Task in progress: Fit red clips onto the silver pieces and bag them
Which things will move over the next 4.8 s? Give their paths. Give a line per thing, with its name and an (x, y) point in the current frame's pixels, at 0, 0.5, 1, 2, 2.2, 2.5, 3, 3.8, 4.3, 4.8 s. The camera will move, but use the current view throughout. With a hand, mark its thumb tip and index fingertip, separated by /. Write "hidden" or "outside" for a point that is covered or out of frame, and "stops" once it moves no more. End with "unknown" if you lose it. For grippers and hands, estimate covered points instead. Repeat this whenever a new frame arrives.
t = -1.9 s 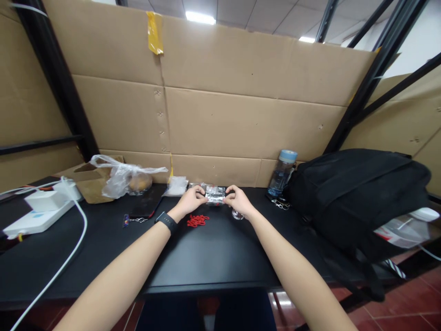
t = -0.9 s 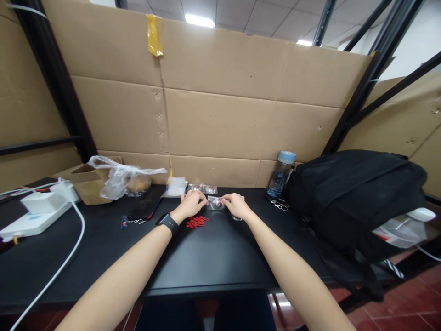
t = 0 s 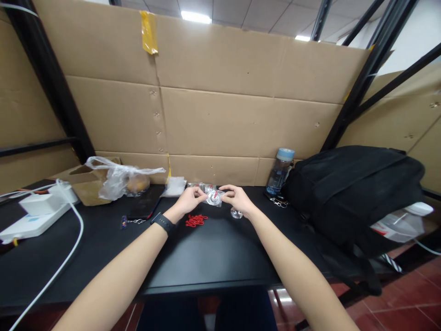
clear bag of silver pieces with red clips: (214, 197) (214, 201) (211, 206) (221, 187) stops
round silver piece: (236, 213) (236, 213) (236, 213) (236, 213) (236, 213) (236, 212) (235, 211) (220, 195) stops
small red clip: hidden hidden hidden hidden hidden (203, 219) (207, 212) (214, 196) stops
left hand: (209, 196)/(204, 199) (210, 201)/(206, 196) (209, 203)/(209, 205) (196, 205)/(198, 207) (198, 208)/(201, 210) (204, 217)/(203, 217) (207, 210)/(206, 212) (211, 196)/(211, 197) stops
right hand: (221, 198)/(219, 191) (222, 201)/(221, 193) (215, 206)/(214, 203) (224, 192)/(221, 187) (226, 193)/(222, 188) (235, 215)/(230, 202) (238, 218)/(233, 209) (217, 205)/(217, 188) (214, 206)/(216, 192) (216, 201)/(216, 197)

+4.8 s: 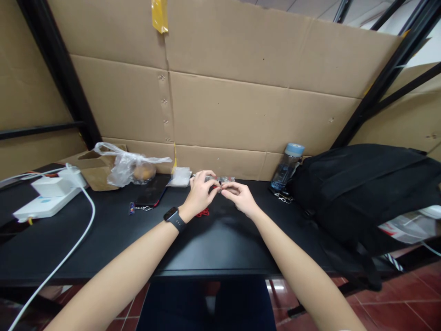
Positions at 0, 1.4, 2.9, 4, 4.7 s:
round silver piece: (227, 188) (224, 201) stops
small red clip: (221, 188) (226, 200) hidden hidden hidden
left hand: (219, 188)/(220, 188) (206, 206)/(206, 206) (216, 189)/(218, 190) stops

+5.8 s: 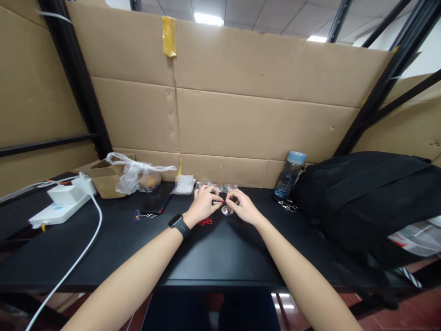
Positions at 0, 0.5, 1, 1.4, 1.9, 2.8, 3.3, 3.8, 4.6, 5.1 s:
round silver piece: (227, 210) (226, 209) (226, 204) (230, 193) (226, 197) (233, 195) (239, 192) (241, 191) (227, 205) (221, 205)
round silver piece: (217, 201) (217, 205) (218, 203) (218, 192) (222, 197) (231, 195) (237, 192) (239, 191) (226, 205) (219, 205)
small clear plastic bag: hidden hidden hidden hidden hidden (186, 181) (194, 177) (218, 200) stops
small red clip: hidden (227, 208) (230, 200) (232, 194) (233, 195) (237, 196) (241, 193) (242, 192) hidden hidden
small red clip: hidden hidden hidden (214, 192) (218, 194) (226, 196) (235, 192) (237, 192) hidden hidden
left hand: (222, 203)/(223, 202) (216, 203)/(218, 204) (217, 200)/(218, 202) (219, 194)/(219, 195) (221, 196)/(222, 197) (184, 193)/(187, 189) (193, 181)/(193, 181) (222, 208)/(222, 210) (216, 213)/(221, 211) (217, 215)/(221, 214)
right hand: (228, 201)/(227, 200) (230, 210)/(228, 205) (230, 203)/(228, 204) (229, 195)/(230, 196) (226, 197)/(227, 193) (229, 202)/(229, 189) (233, 199)/(234, 186) (234, 198)/(235, 186) (224, 213)/(226, 206) (224, 209)/(222, 208)

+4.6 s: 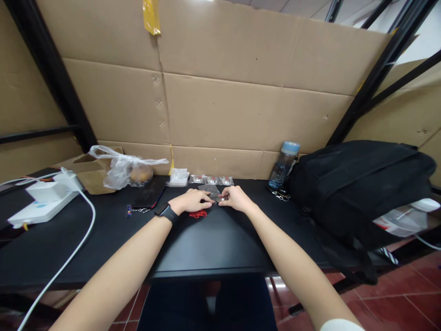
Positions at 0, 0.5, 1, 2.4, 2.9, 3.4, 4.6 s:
round silver piece: (222, 197) (215, 197) hidden (214, 193) (219, 186) (241, 181) hidden
round silver piece: (220, 197) (214, 197) hidden (213, 193) (219, 186) (240, 181) hidden
small clear plastic bag: (212, 193) (213, 193) (216, 199) (213, 193) (218, 186) (240, 181) hidden
left hand: (211, 205)/(215, 203) (212, 207)/(216, 206) (212, 208)/(217, 207) (213, 199)/(210, 195) (211, 190)/(210, 194) (202, 191)/(206, 191) (205, 199)/(207, 200)
right hand: (219, 205)/(221, 198) (218, 201)/(217, 200) (219, 193)/(220, 190) (219, 197)/(216, 194) (223, 187)/(223, 188) (247, 182)/(247, 182) (244, 191)/(237, 190)

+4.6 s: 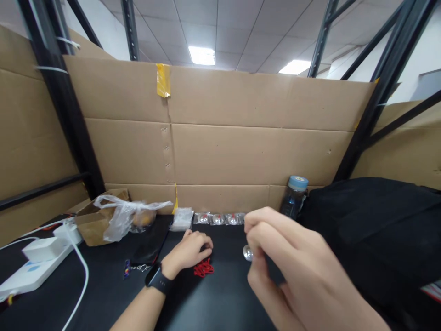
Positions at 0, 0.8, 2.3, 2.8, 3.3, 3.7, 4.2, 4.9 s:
round silver piece: (248, 252) (250, 253) (237, 233) (228, 238) (229, 239) (229, 240) stops
small red clip: hidden (211, 261) (215, 234) (221, 235) (223, 238) (223, 240) (227, 244) (232, 243)
left hand: (211, 251)/(213, 252) (208, 264)/(210, 261) (215, 233)/(216, 233) (221, 238)/(222, 241) (222, 240)/(223, 241) (221, 240)/(222, 241) (223, 249)/(226, 236) (208, 248)/(209, 249)
right hand: (257, 265)/(249, 263) (255, 266)/(245, 249) (232, 244)/(230, 227) (222, 250)/(225, 232) (222, 251)/(227, 240) (224, 243)/(224, 242) (227, 245)/(225, 248) (233, 239)/(232, 242)

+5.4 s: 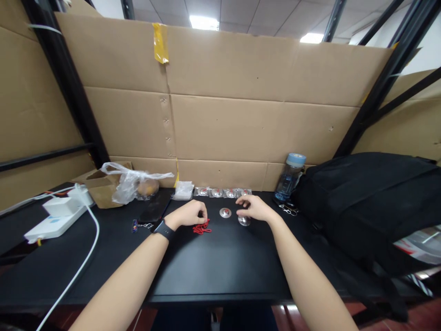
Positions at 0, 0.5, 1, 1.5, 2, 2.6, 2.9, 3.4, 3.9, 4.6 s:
round silver piece: (244, 220) (244, 219) (244, 218) (243, 216) (224, 204) (225, 203) (225, 204) (222, 203) (221, 207) (213, 211)
small red clip: (207, 222) (211, 213) (214, 211) (214, 209) (217, 205) (219, 203) (220, 204) (220, 206) hidden hidden
left hand: (206, 220)/(206, 222) (213, 215)/(212, 213) (214, 211)/(215, 211) (215, 210)/(214, 210) (219, 206)/(219, 207) (219, 204)/(220, 206) (219, 204)/(220, 205) (221, 208)/(220, 210) (223, 212)/(224, 208) (213, 206)/(213, 207)
right hand: (239, 214)/(237, 206) (245, 225)/(240, 216) (246, 225)/(240, 214) (248, 222)/(239, 213) (222, 214)/(220, 199) (220, 212)/(222, 204) (223, 207)/(222, 206) (223, 209)/(222, 210) (225, 210)/(225, 211) (227, 213)/(224, 206)

